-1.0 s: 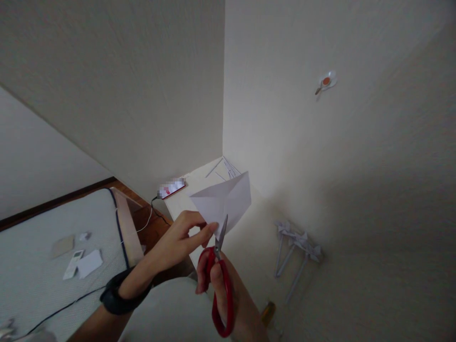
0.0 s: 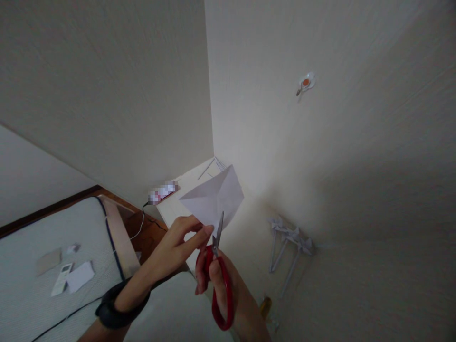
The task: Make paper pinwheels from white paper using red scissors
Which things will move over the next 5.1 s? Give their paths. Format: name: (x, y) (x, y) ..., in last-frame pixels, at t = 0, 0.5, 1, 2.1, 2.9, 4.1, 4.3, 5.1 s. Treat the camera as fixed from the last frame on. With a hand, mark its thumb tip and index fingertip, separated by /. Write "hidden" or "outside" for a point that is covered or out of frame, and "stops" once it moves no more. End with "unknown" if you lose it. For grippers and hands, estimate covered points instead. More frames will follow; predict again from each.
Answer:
white creased paper square: (217, 196) (211, 199) (197, 206) (194, 210) (164, 227) (190, 231) (183, 237) (176, 239)
red-handled scissors: (216, 256) (210, 261) (195, 274) (193, 275) (163, 294) (190, 284) (184, 290) (177, 295)
left hand: (211, 225)/(204, 245) (204, 228)/(200, 246) (191, 238)/(185, 257) (189, 241)/(183, 259) (161, 259)/(158, 275) (186, 258)/(181, 271) (181, 264)/(176, 278) (174, 269)/(170, 282)
right hand: (214, 259)/(196, 270) (206, 261)/(193, 284) (186, 278)/(178, 300) (184, 277)/(177, 298) (146, 303)/(153, 307) (181, 288)/(179, 301) (173, 293)/(172, 308) (166, 301)/(167, 314)

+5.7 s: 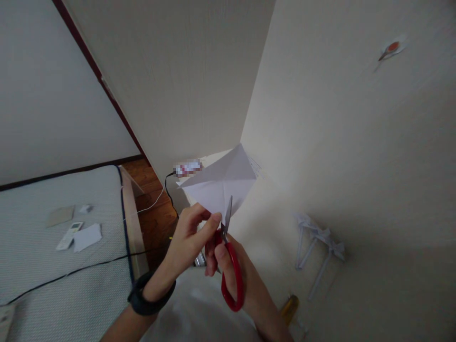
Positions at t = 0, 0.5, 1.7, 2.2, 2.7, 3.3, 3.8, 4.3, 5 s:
white creased paper square: (223, 181) (220, 181) (237, 119) (244, 119) (233, 138) (222, 124) (215, 111) (210, 102) (203, 111)
red-handled scissors: (225, 241) (222, 244) (232, 253) (236, 252) (238, 241) (234, 239) (230, 253) (231, 249) (228, 248)
left hand: (216, 213)/(212, 228) (214, 215)/(209, 233) (211, 195)/(209, 232) (212, 194)/(212, 225) (215, 196)/(221, 222) (208, 189)/(206, 224) (195, 190)/(202, 214) (194, 191)/(201, 223) (193, 192)/(199, 224)
right hand: (215, 240)/(209, 262) (205, 246)/(209, 261) (189, 268)/(197, 248) (197, 274)/(199, 248) (214, 266)/(213, 222) (203, 266)/(205, 230) unknown

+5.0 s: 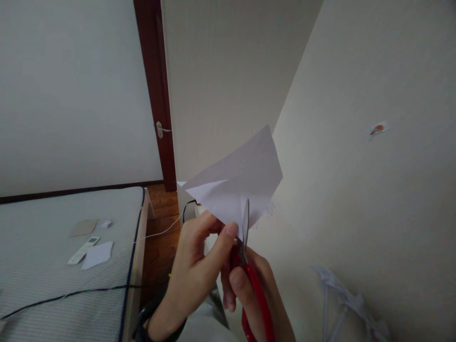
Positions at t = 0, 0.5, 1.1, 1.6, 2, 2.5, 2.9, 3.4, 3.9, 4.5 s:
white creased paper square: (238, 181) (236, 181) (236, 186) (241, 189) (239, 190) (239, 190) (239, 190) (236, 190) stops
right hand: (229, 268)/(215, 271) (227, 267)/(218, 273) (230, 262)/(219, 271) (233, 260)/(228, 286) (235, 259)/(227, 288) (234, 255)/(228, 293) (233, 257)/(228, 284) (230, 256)/(224, 278) (230, 260)/(225, 277) (232, 258)/(226, 283)

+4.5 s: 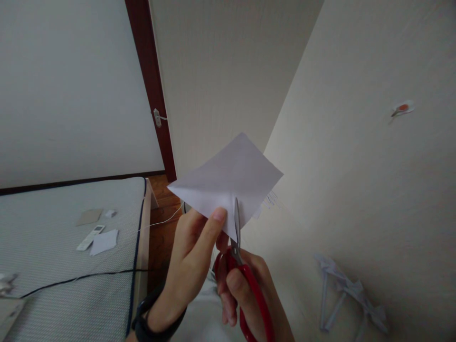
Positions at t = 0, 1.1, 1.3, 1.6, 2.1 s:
left hand: (218, 210)/(222, 237) (219, 213)/(213, 240) (218, 213)/(215, 240) (219, 213)/(219, 240) (217, 213)/(220, 236)
right hand: (225, 266)/(220, 289) (225, 261)/(216, 287) (225, 265)/(212, 292) (223, 267)/(210, 295) (224, 260)/(214, 290)

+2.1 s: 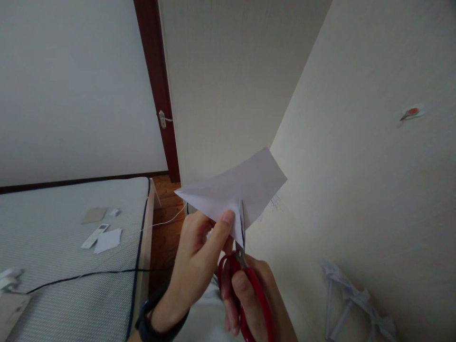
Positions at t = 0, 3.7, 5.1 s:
white creased paper square: (236, 190) (226, 209) (232, 206)
red-handled scissors: (242, 264) hidden (232, 265)
left hand: (225, 215)/(227, 239) (215, 201)/(214, 207) (221, 204)/(226, 207)

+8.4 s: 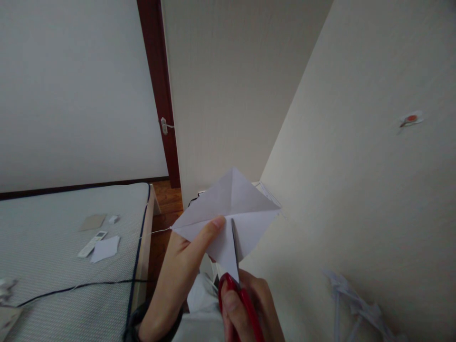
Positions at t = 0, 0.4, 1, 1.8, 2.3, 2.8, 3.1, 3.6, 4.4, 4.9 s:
white creased paper square: (229, 215) (217, 207) (206, 268) (248, 243) (245, 235) (218, 207) (217, 205) (221, 212) stops
red-handled scissors: hidden hidden (277, 265) (297, 279) (291, 285) (275, 277) (235, 297) (218, 299) stops
left hand: (216, 214)/(219, 211) (208, 211)/(209, 212) (202, 249)/(205, 232) (216, 332)/(208, 315) (229, 267)/(214, 298) (209, 237)/(197, 269) (209, 238)/(201, 268) (207, 245)/(198, 270) stops

